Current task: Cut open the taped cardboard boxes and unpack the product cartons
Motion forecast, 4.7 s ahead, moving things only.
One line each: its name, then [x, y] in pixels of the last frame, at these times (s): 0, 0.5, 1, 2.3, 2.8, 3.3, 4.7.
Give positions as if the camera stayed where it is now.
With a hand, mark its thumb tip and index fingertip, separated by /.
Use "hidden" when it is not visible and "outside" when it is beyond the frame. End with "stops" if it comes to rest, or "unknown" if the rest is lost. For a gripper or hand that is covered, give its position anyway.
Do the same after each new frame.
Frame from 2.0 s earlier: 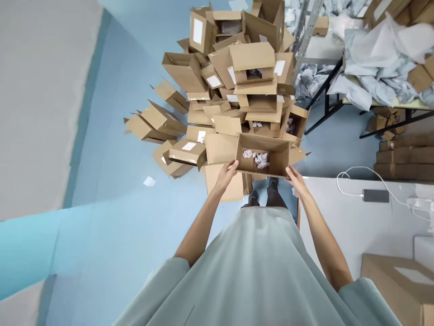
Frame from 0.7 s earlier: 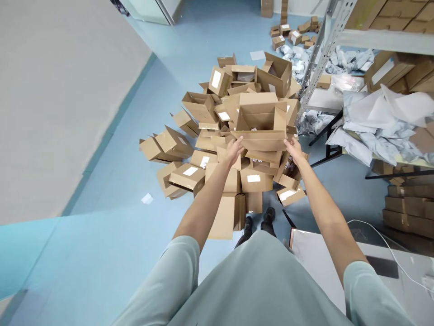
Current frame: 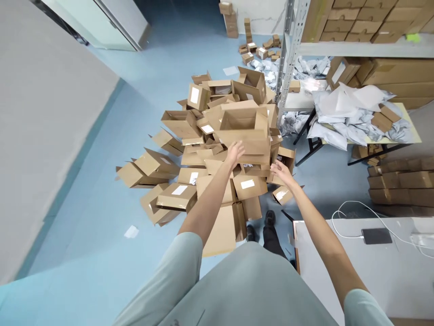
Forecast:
open cardboard box with crumpled paper: [244, 131] [248, 118] [246, 125] hidden hidden hidden [303, 250]
left hand: [245, 140]/[237, 139] [249, 146]/[241, 140] [250, 153]/[243, 145] outside outside outside outside
right hand: [269, 166]/[273, 158] [261, 139]/[265, 132] [268, 151]/[274, 144] outside outside outside outside

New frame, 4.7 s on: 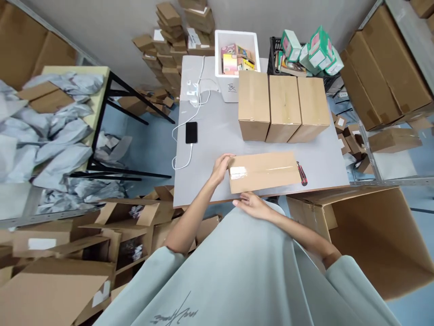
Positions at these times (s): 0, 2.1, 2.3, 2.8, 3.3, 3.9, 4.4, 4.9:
taped cardboard box: [264, 172] [257, 168] [256, 163] [259, 168] [259, 167] [257, 163] [256, 166] [252, 163]
left hand: [233, 156]/[235, 157] [227, 183]/[235, 185] [218, 182]/[233, 181] [228, 171]/[232, 171] [229, 174]/[229, 172] [231, 178]/[233, 177] [226, 177]/[232, 179] [221, 179]/[229, 181]
right hand: [232, 203]/[233, 199] [280, 185]/[280, 182] [282, 182]/[283, 180] [287, 165]/[286, 170] [284, 169]/[284, 166] [284, 172]/[283, 170] [285, 174]/[281, 174] [280, 183]/[279, 179]

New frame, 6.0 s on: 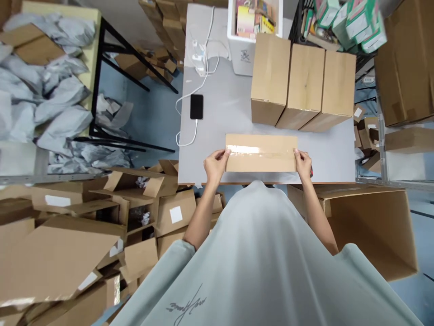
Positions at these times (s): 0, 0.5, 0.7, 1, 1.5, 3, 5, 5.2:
taped cardboard box: [261, 153] [257, 158] [257, 158] [257, 158] [257, 158] [259, 148] [280, 145] [270, 147]
taped cardboard box: [270, 77] [270, 77] [270, 77] [274, 78] [302, 85] [300, 82] stops
taped cardboard box: [304, 84] [304, 84] [304, 84] [312, 86] [339, 90] [336, 82] stops
taped cardboard box: [336, 89] [336, 89] [336, 89] [349, 90] [376, 92] [367, 83] stops
left hand: [228, 150]/[227, 151] [231, 116]/[226, 110] [243, 100]/[235, 94] [267, 89]/[258, 92] [296, 99]/[286, 98] [229, 152]/[237, 149] [234, 134]/[245, 136] [245, 150]/[237, 143]
right hand: [295, 150]/[292, 152] [321, 143]/[322, 142] [331, 131]/[333, 132] [335, 113]/[332, 115] [364, 114]/[357, 118] [283, 156]/[286, 151] unknown

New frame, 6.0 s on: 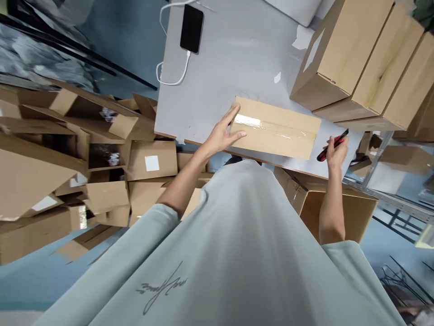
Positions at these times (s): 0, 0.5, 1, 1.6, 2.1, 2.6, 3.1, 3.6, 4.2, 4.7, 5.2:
taped cardboard box: [275, 129] [270, 126] [263, 123] [264, 123] [269, 125] [268, 124] [264, 122] [295, 135] [288, 135] [287, 135] [287, 131]
red and black utility knife: [332, 146] [265, 132] [254, 126] [249, 123] [303, 136] [338, 144] [309, 154] [338, 148] [307, 166] [264, 141] [259, 129]
left hand: [247, 135]/[241, 105] [247, 130]/[246, 105] [248, 130]/[248, 106] [249, 136]/[248, 102] [245, 135]/[245, 103] [245, 131]/[234, 98] [220, 125]/[207, 98] [259, 136]/[258, 115] [272, 114]/[276, 101] stops
right hand: [330, 138]/[332, 138] [256, 133]/[266, 135] [245, 128]/[255, 127] [243, 126]/[251, 125] [300, 138]/[303, 139] [332, 144]/[333, 144] [306, 139]/[303, 150] [331, 141]/[328, 152] [303, 158]/[302, 153] [262, 137]/[260, 141] [258, 135]/[262, 138]

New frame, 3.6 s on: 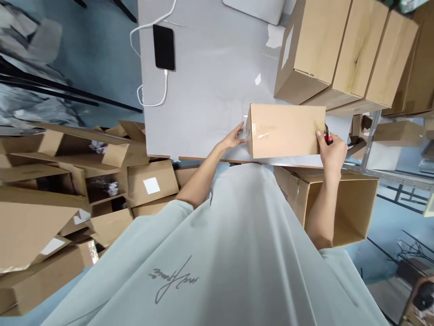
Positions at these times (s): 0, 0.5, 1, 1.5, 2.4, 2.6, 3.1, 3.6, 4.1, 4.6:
taped cardboard box: [285, 131] [277, 133] [275, 134] [275, 130] [278, 133] [278, 133] [283, 130] [289, 126] [289, 126] [283, 127]
red and black utility knife: [328, 137] [302, 161] [256, 145] [249, 134] [247, 154] [247, 158] [323, 153] [322, 137] [319, 135] [311, 140]
left hand: [251, 139]/[245, 118] [257, 116]/[259, 103] [257, 118]/[261, 104] [257, 117]/[262, 106] [256, 114]/[258, 103] [252, 116]/[252, 102] [269, 112]/[263, 92] [311, 130]/[312, 128] stops
right hand: [320, 131]/[320, 142] [295, 153]/[294, 148] [251, 141]/[251, 145] [247, 140]/[252, 141] unknown

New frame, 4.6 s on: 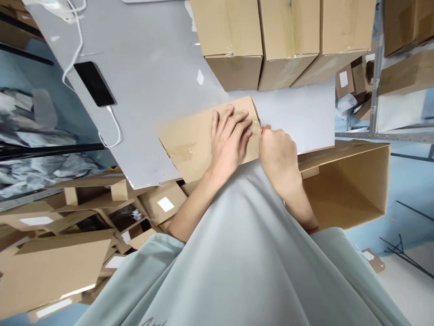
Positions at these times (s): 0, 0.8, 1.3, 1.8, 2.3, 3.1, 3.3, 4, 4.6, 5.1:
taped cardboard box: [209, 139] [191, 148] [200, 142] [213, 138] [174, 148] [171, 151] [175, 150] [202, 145] [191, 150] [214, 140]
red and black utility knife: [270, 134] [272, 138] [265, 137] [261, 130] [165, 153] [164, 157] [162, 157] [228, 145] [287, 131] [273, 139]
left hand: [250, 131]/[254, 123] [149, 156]/[125, 135] [138, 153]/[148, 146] unknown

